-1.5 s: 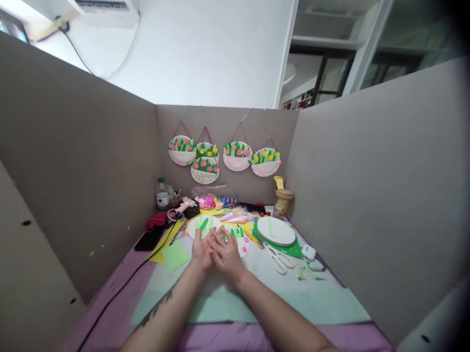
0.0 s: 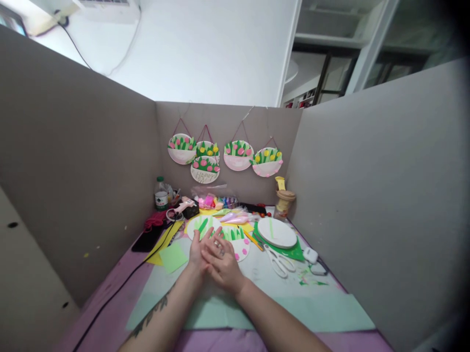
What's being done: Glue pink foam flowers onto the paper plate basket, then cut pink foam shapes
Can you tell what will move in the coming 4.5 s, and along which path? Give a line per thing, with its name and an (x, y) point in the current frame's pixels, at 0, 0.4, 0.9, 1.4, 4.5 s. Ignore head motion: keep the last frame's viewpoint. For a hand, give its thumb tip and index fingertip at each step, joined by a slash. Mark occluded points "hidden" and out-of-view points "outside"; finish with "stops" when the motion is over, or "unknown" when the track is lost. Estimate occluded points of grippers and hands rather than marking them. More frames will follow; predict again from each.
left hand: (198, 230)/(212, 227) (198, 230)/(213, 227) (195, 230)/(210, 226) (197, 230)/(211, 228) (206, 234)/(222, 231)
right hand: (208, 263)/(204, 250) (207, 261)/(203, 246) (208, 265)/(202, 253) (207, 264)/(203, 249) (214, 256)/(207, 249)

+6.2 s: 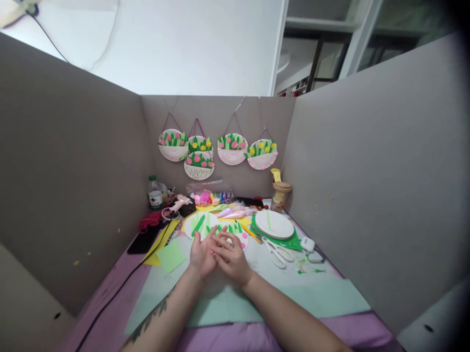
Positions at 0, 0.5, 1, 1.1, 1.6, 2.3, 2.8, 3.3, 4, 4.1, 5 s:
left hand: (199, 230)/(217, 225) (196, 230)/(215, 225) (200, 230)/(217, 226) (203, 231)/(221, 228) (198, 230)/(218, 226) (195, 229)/(213, 225) (198, 227)/(216, 223) (203, 251)/(205, 250) (202, 256)/(207, 252) stops
right hand: (215, 254)/(208, 250) (213, 257)/(207, 253) (211, 258)/(204, 254) (212, 255)/(206, 251) (214, 254)/(208, 248) (212, 256)/(206, 247) (214, 251)/(209, 248) (211, 261)/(210, 260) (209, 260)/(209, 259) (209, 261)/(209, 259) (212, 258)/(210, 253)

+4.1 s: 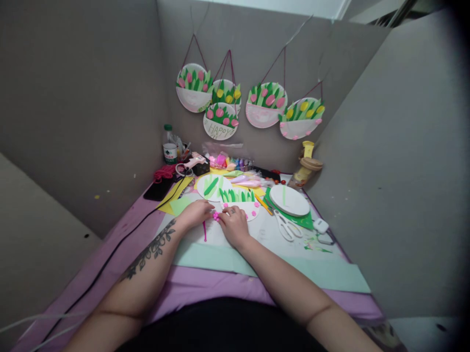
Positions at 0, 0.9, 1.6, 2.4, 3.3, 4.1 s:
left hand: (213, 214)/(217, 211) (212, 216)/(217, 212) (214, 216)/(214, 218) (178, 187)/(162, 180) (189, 189)/(172, 177) (213, 215)/(215, 211)

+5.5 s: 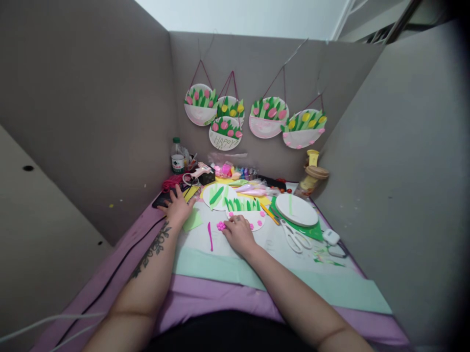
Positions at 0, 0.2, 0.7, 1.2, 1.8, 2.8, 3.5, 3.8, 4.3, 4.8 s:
pink foam clay flower: (221, 226) (221, 226) (221, 226) (221, 226) (221, 226) (221, 226) (224, 219) stops
left hand: (195, 197)/(176, 186) (196, 197)/(178, 185) (196, 196)/(178, 184) (198, 194)/(185, 178) (219, 221)/(223, 217) (213, 218)/(216, 218) (223, 220)/(226, 219) (223, 220)/(224, 218) (224, 219)/(225, 213) (226, 219)/(225, 208)
right hand: (224, 229)/(223, 226) (224, 229)/(223, 226) (224, 229)/(223, 226) (224, 229)/(224, 226) (223, 227)/(221, 223) (221, 228)/(223, 224) (224, 224)/(224, 213) stops

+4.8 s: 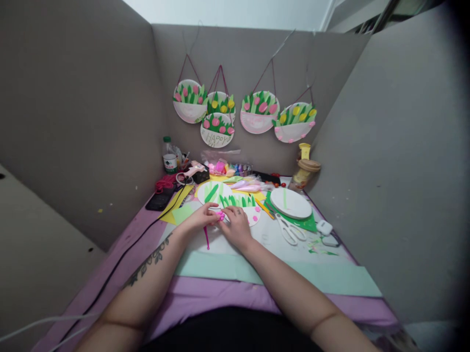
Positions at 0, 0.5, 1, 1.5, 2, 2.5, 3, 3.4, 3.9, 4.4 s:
pink foam clay flower: (221, 215) (221, 216) (219, 213) (220, 214) (221, 214) (212, 206) (202, 200) (206, 201) (218, 207) (216, 206)
thin magenta sculpting tool: (207, 237) (207, 237) (207, 237) (207, 237) (207, 237) (207, 237) (205, 235) (219, 227) (241, 210) (230, 224)
left hand: (221, 218)/(220, 206) (220, 218)/(220, 207) (220, 213)/(218, 208) (221, 214)/(221, 209) (220, 211)/(221, 207) (213, 205)/(211, 201) (199, 196)/(199, 195) (205, 202)/(204, 197) (218, 208)/(218, 202) (216, 207)/(216, 201)
right hand: (220, 220)/(220, 211) (221, 221)/(219, 212) (223, 218)/(222, 211) (224, 215)/(223, 214) (221, 220)/(221, 209) (219, 223)/(219, 215) (212, 236)/(211, 234) (226, 229)/(222, 229) (240, 212)/(239, 210) (227, 227)/(229, 234)

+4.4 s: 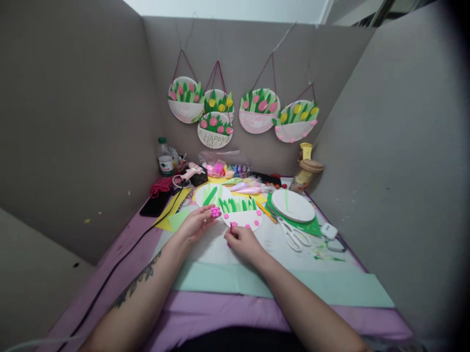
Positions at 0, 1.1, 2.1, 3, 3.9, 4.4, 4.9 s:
pink foam clay flower: (215, 212) (226, 225) (227, 225) (227, 224) (223, 219) stops
thin magenta sculpting tool: (231, 232) (244, 218) stops
left hand: (215, 213)/(215, 207) (228, 226)/(230, 219) (228, 227)/(231, 221) (229, 228)/(231, 220) (226, 222)/(222, 213) stops
right hand: (227, 235)/(229, 242) (241, 215)/(241, 217) stops

